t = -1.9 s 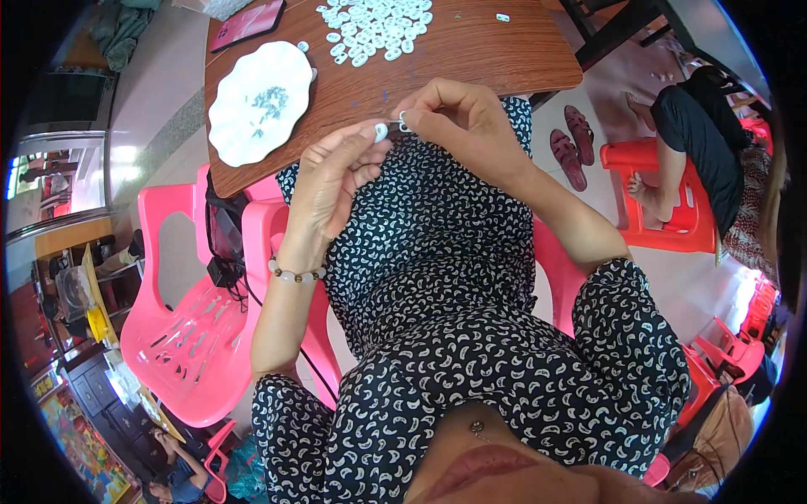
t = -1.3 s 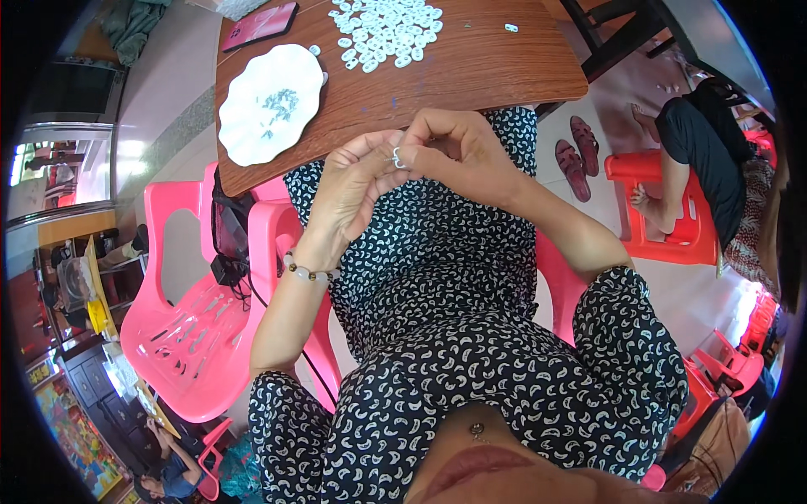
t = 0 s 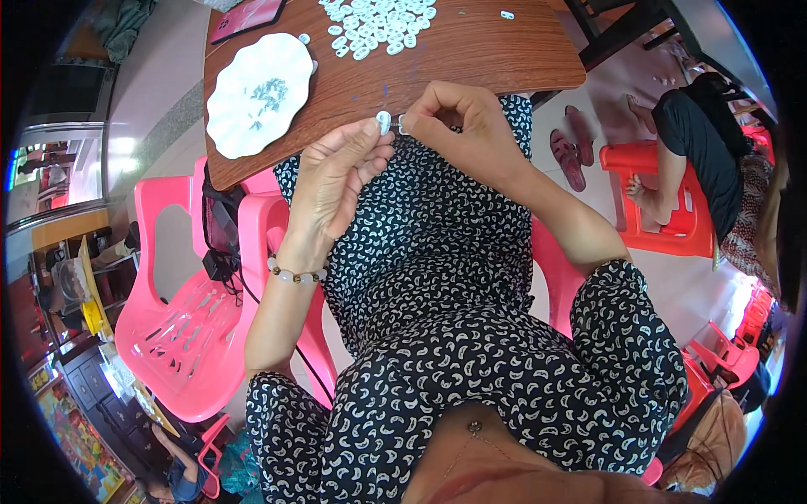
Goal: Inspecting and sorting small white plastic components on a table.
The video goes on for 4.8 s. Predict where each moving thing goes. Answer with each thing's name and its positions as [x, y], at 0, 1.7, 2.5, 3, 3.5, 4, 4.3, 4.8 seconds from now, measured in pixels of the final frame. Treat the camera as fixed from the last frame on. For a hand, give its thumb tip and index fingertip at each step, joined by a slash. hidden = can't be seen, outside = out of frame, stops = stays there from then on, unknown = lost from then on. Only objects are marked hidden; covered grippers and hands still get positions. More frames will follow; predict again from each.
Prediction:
white oval plastic housing: [383, 121] [382, 130] [393, 143] [399, 148] [399, 136] [392, 119] [394, 114] [397, 99]
small white plastic insert: [402, 125] [390, 136] [399, 148] hidden hidden hidden hidden hidden
left hand: [369, 126]/[381, 125] [365, 137]/[382, 132] [372, 148]/[390, 149] [378, 155]/[395, 153] [378, 146]/[398, 145] [374, 125]/[393, 127] [376, 117]/[394, 123] [378, 104]/[397, 119]
right hand: [410, 125]/[418, 128] [395, 136]/[374, 107] [398, 157]/[372, 135] [398, 162]/[375, 140] [400, 147]/[377, 133] [406, 119]/[369, 107] [406, 112]/[371, 105] [407, 95]/[383, 94]

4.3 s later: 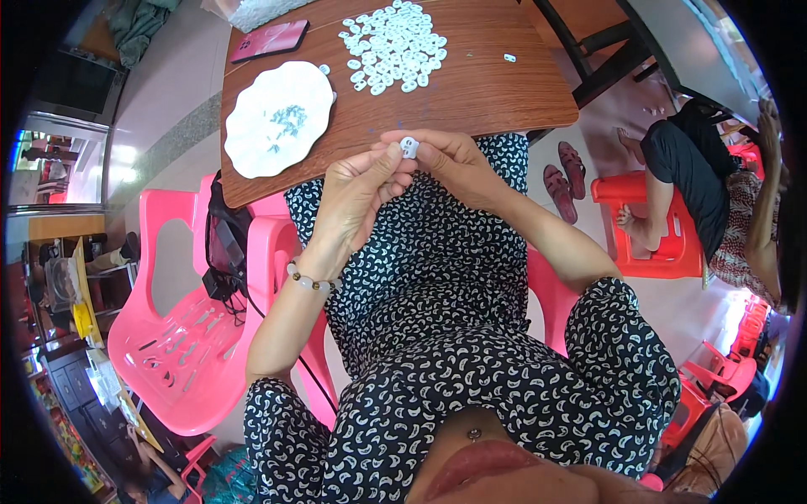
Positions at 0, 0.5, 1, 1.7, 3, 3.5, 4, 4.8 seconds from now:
white oval plastic housing: hidden hidden hidden hidden [396, 74] [399, 111] [394, 114] [377, 97]
small white plastic insert: hidden hidden hidden hidden hidden [406, 92] [418, 103] [433, 104]
left hand: [393, 149]/[407, 156] [394, 138]/[409, 153] [381, 133]/[382, 150] [390, 135]/[386, 152] [396, 97]/[394, 85] [401, 115]/[407, 108] [396, 116]/[401, 117] [383, 103]/[377, 96]
right hand: [420, 146]/[387, 138] [422, 131]/[399, 129] outside [416, 55]/[409, 53] [401, 70]/[403, 77] [412, 92]/[409, 104] [416, 98]/[417, 100] [437, 99]/[433, 98]

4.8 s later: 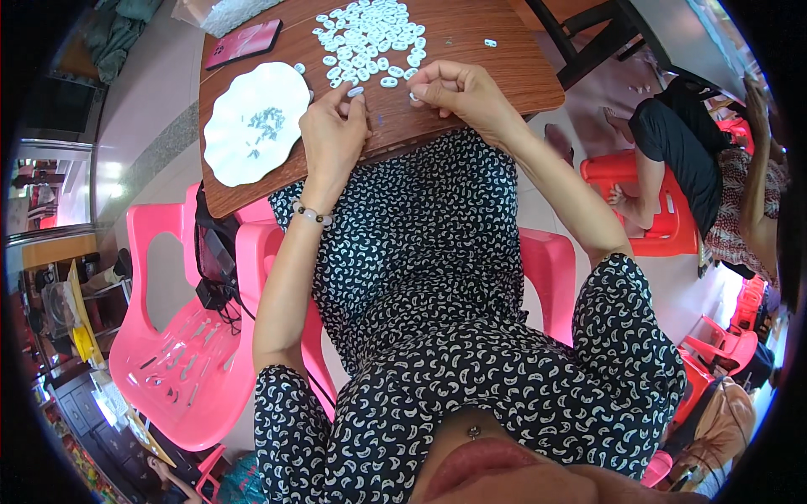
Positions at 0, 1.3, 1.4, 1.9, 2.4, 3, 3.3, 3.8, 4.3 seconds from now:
small white plastic insert: [414, 96] [394, 119] [389, 113] hidden hidden hidden hidden hidden hidden
left hand: [362, 98]/[355, 91] [383, 124]/[396, 131] [378, 121]/[391, 125] [396, 127]/[407, 127] [277, 120]/[278, 119] [244, 115]/[238, 117] [294, 122]/[298, 129] [378, 157]/[383, 181] [371, 156]/[384, 160]
right hand: [417, 90]/[413, 88] [402, 125]/[397, 119] [403, 124]/[398, 114] [398, 112]/[393, 115] [419, 105]/[413, 109] [412, 121]/[407, 123] [396, 130]/[389, 122] [386, 168]/[382, 158] [393, 158]/[393, 151]

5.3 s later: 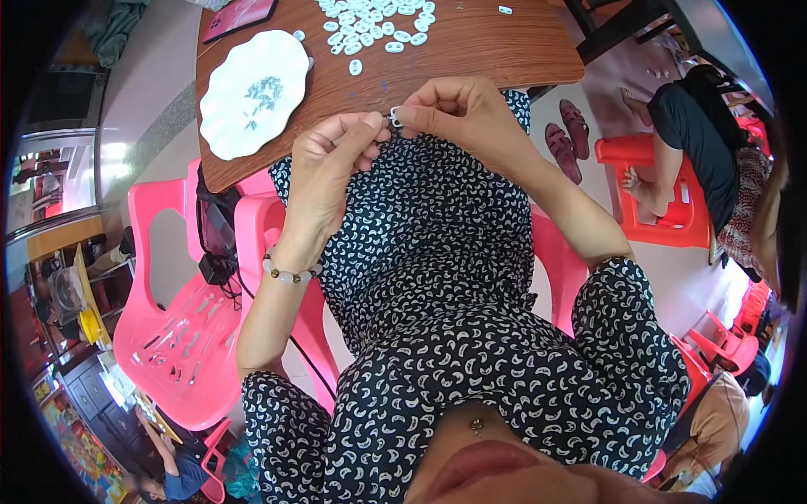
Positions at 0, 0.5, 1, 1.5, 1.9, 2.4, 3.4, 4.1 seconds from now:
white oval plastic housing: [356, 67] [356, 67] [356, 67] [356, 67] [356, 67] [356, 67] [381, 88] hidden
small white plastic insert: [396, 117] [397, 120] [397, 123] [396, 126] [397, 124] [406, 110] [422, 88] [405, 125]
tiny metal spring: [386, 118] [388, 121] [390, 123] [392, 119] [393, 115] [396, 111] [412, 87] hidden
left hand: [375, 119]/[384, 122] [378, 121]/[387, 124] [382, 125]/[387, 126] [383, 128]/[389, 129] [381, 126]/[389, 130] [346, 109]/[354, 106] [385, 97]/[380, 83] [402, 126]/[403, 113]
right hand: [406, 117]/[402, 117] [406, 119]/[407, 121] [405, 124]/[408, 124] [403, 124]/[408, 126] [403, 122]/[407, 127] [412, 110]/[413, 115] [431, 89]/[426, 96] [415, 122]/[412, 129]

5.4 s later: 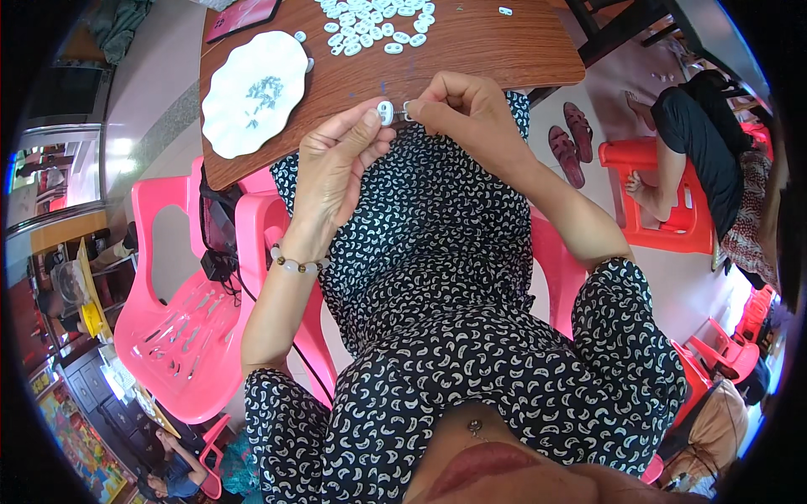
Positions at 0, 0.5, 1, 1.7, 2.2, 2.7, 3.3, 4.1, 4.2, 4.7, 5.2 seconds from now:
white oval plastic housing: [385, 113] [386, 116] [385, 124] [391, 129] [397, 136] [401, 137] [407, 122] [391, 123] stops
small white plastic insert: [407, 111] [398, 118] [399, 126] [401, 132] [408, 139] hidden hidden hidden hidden hidden hidden
left hand: [373, 117]/[383, 104] [374, 120]/[384, 107] [367, 127]/[385, 123] [376, 128]/[393, 130] [382, 137]/[397, 134] [384, 138]/[399, 134] [392, 126]/[406, 125] [376, 123]/[395, 134] stops
right hand: [413, 110]/[423, 119] [402, 117]/[411, 122] [403, 137]/[379, 107] [400, 144]/[378, 112] [404, 149]/[372, 124] [402, 150]/[377, 130] [403, 136]/[385, 119] [404, 127]/[368, 106] [404, 124]/[367, 107] [401, 130]/[374, 124] [401, 133]/[373, 120]

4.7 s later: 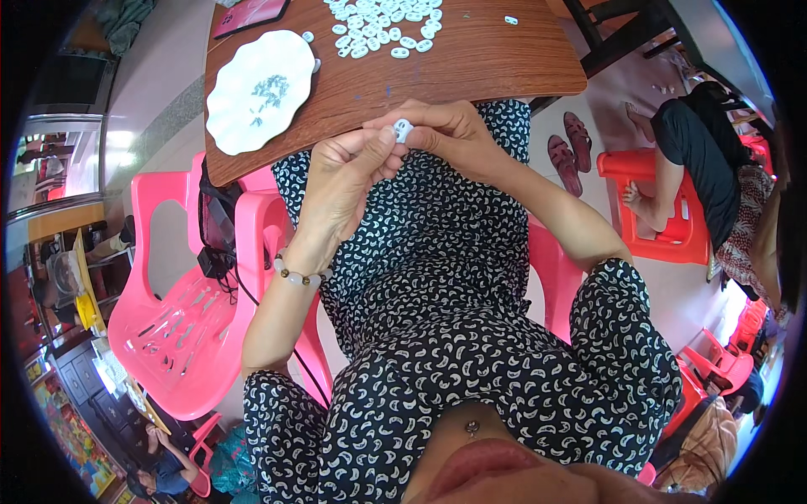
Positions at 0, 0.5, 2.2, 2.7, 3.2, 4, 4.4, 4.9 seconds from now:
white oval plastic housing: [402, 130] [402, 128] outside hidden hidden hidden hidden hidden
small white plastic insert: hidden hidden hidden hidden hidden [400, 28] [441, 65] [444, 67]
left hand: [386, 133]/[403, 142] [386, 128]/[401, 140] [355, 99]/[369, 104] [354, 97]/[367, 108] [353, 97]/[368, 109] [353, 98]/[367, 109] [310, 85]/[321, 86] [258, 99]/[251, 95]
right hand: [405, 135]/[379, 128] [406, 137]/[378, 123] [419, 22]/[421, 0] outside [351, 54]/[351, 45] [403, 29]/[404, 34] [443, 67]/[441, 67] [445, 71]/[444, 69]

